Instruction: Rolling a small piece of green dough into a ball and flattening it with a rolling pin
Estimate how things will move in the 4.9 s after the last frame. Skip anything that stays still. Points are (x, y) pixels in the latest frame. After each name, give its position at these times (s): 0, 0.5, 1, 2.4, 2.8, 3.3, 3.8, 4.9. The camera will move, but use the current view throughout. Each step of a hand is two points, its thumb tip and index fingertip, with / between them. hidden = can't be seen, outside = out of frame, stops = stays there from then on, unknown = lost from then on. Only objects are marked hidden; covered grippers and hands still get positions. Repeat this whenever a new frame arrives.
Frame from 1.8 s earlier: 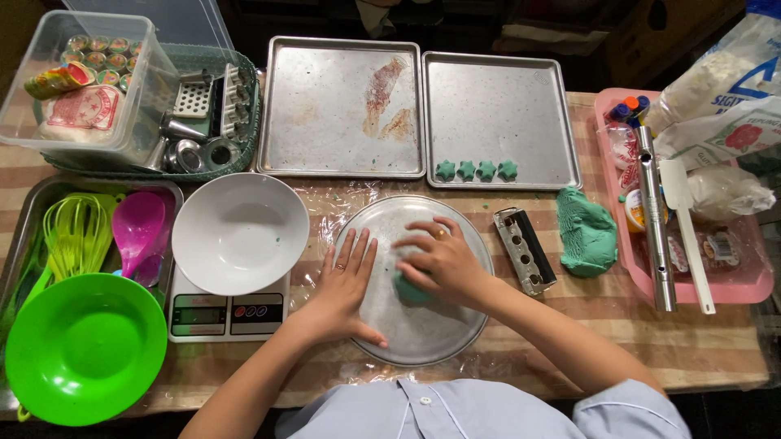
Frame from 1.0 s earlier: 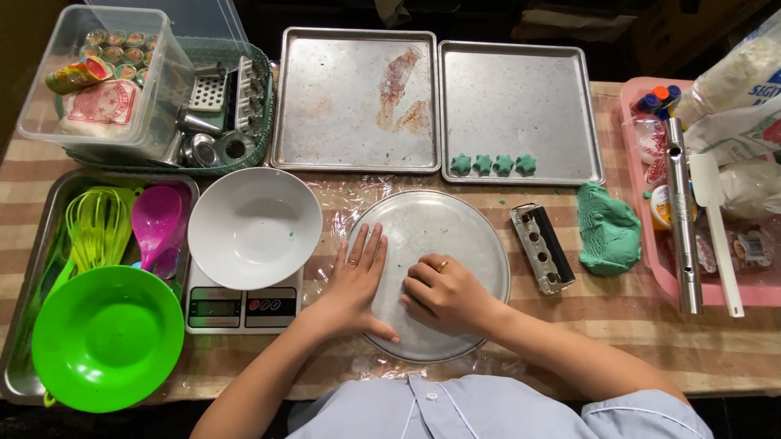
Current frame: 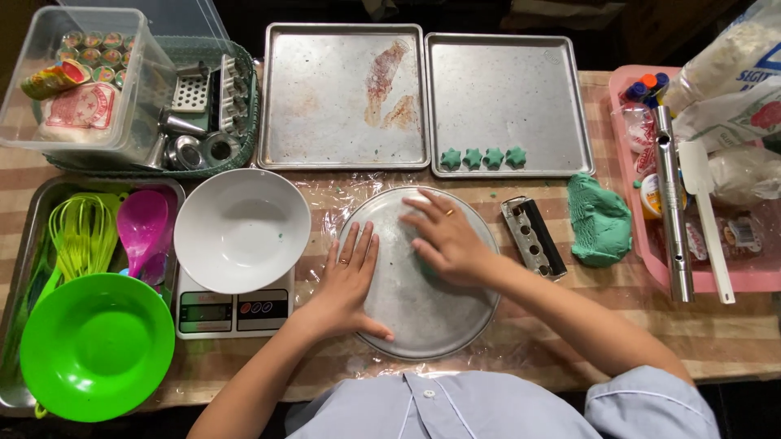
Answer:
small green dough ball: (428, 261) (439, 259) (446, 266) (431, 251) (446, 275) hidden hidden (425, 299)
right hand: (413, 243)/(399, 222) (417, 241)/(425, 241) (441, 262)/(426, 247) (416, 253)/(419, 245) (431, 281)/(426, 273) (419, 287)/(408, 278) (411, 296)/(404, 283) (421, 316)/(415, 313)

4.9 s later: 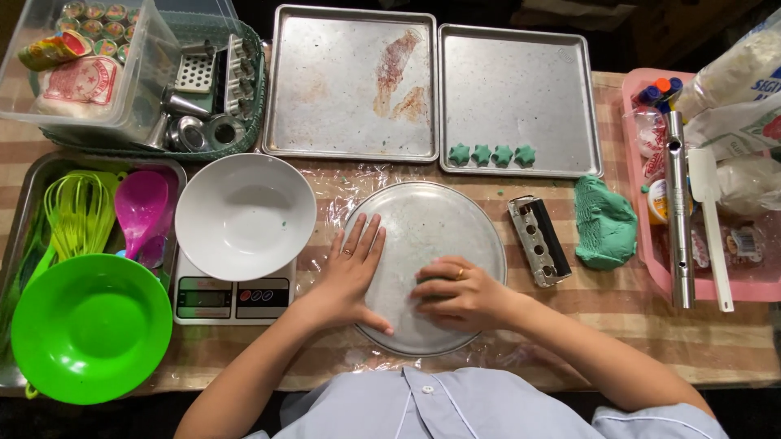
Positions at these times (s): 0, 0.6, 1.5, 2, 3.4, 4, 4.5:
small green dough ball: (430, 296) (428, 276) (439, 269) (430, 271) (422, 270) (422, 261) (423, 254)
right hand: (425, 313)/(418, 310) (411, 287)/(403, 269) (427, 281)/(422, 250) (430, 268)/(416, 256) (406, 265)/(402, 257) (389, 268)/(396, 261) (403, 260)/(400, 241)

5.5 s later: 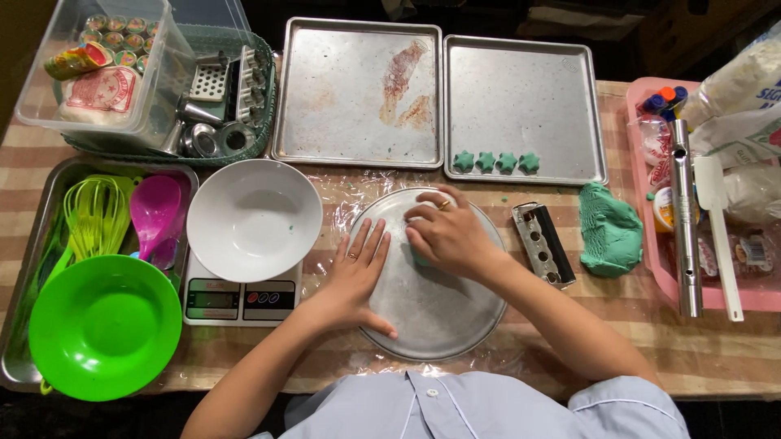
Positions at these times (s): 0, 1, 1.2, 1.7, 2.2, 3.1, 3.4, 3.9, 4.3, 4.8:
small green dough ball: (422, 254) (424, 261) (424, 262) (429, 260) (441, 269) (422, 265) (418, 265) (415, 266) (432, 252) (436, 250)
right hand: (404, 231)/(411, 230) (422, 311)/(410, 307) (418, 246)/(409, 244) (420, 245)/(411, 241) (430, 263)/(427, 253) (409, 285)/(404, 253) (399, 269)/(400, 262) (392, 264)/(391, 251) (434, 230)/(423, 219) (427, 253)/(417, 232)

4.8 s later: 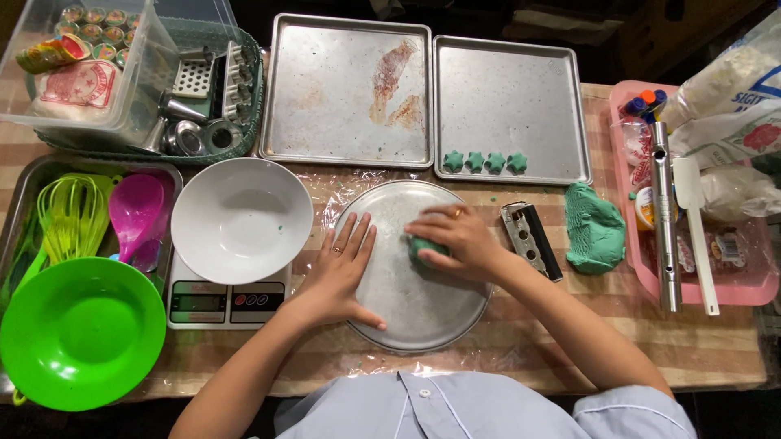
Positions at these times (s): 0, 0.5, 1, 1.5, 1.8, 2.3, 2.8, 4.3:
small green dough ball: (427, 250) (424, 282) (425, 270) (427, 258) (428, 251) (417, 263) (426, 250) hidden
right hand: (418, 253)/(408, 232) (406, 291)/(403, 275) (400, 306)/(389, 301) (384, 289)/(379, 274) (413, 256)/(415, 225) (400, 276)/(401, 253) (410, 264)/(407, 236) (398, 304)/(388, 295)

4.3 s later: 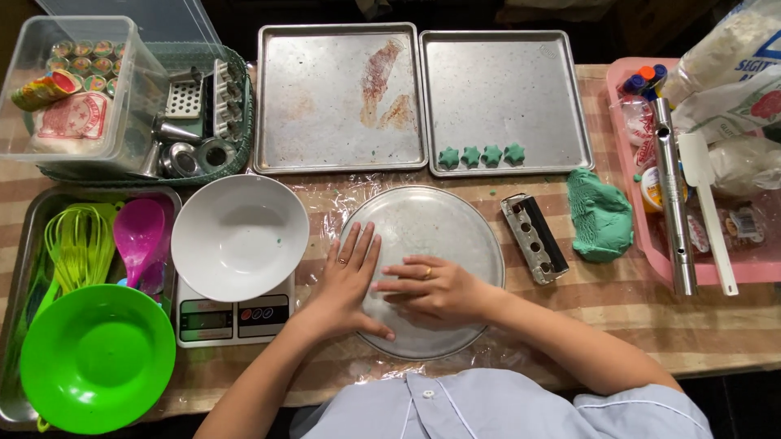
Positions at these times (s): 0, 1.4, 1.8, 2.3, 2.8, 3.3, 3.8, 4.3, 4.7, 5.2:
small green dough ball: hidden (422, 271) (419, 292) (419, 278) (428, 258) (417, 269) (421, 275) (425, 281) (418, 282) (409, 283)
right hand: (397, 310)/(387, 301) (403, 277)/(400, 257) (400, 293)/(391, 283) (401, 279)/(412, 268) (411, 256)/(414, 247) (405, 261)/(400, 260) (404, 278)/(404, 271) (412, 288)/(400, 272) (390, 299)/(381, 286) (393, 292)/(391, 272)

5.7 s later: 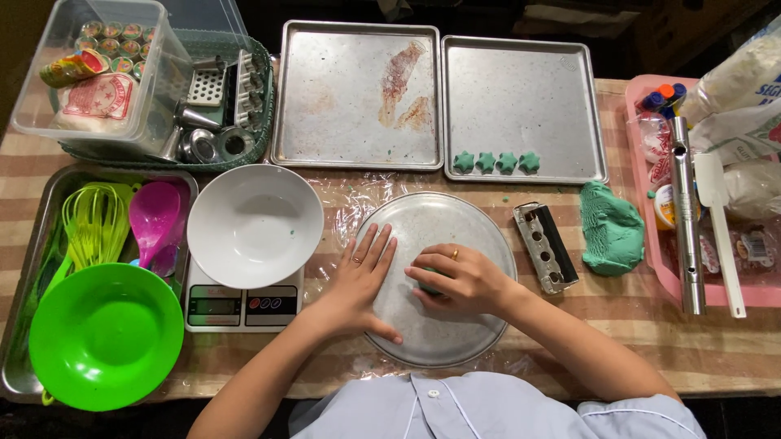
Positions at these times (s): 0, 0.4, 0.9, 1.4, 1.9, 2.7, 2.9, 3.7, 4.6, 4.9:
small green dough ball: (431, 285) (434, 288) (430, 288) (427, 287) (424, 287) (429, 276) (429, 276) (430, 278) (432, 269) (433, 267)
right hand: (414, 289)/(409, 274) (410, 292)/(411, 283) (393, 319)/(407, 299) (407, 306)/(402, 296) (404, 291)/(403, 278) (408, 273)/(417, 270) (410, 331)/(415, 325) (414, 289)/(409, 270) (414, 293)/(412, 287) (416, 268)/(422, 256)

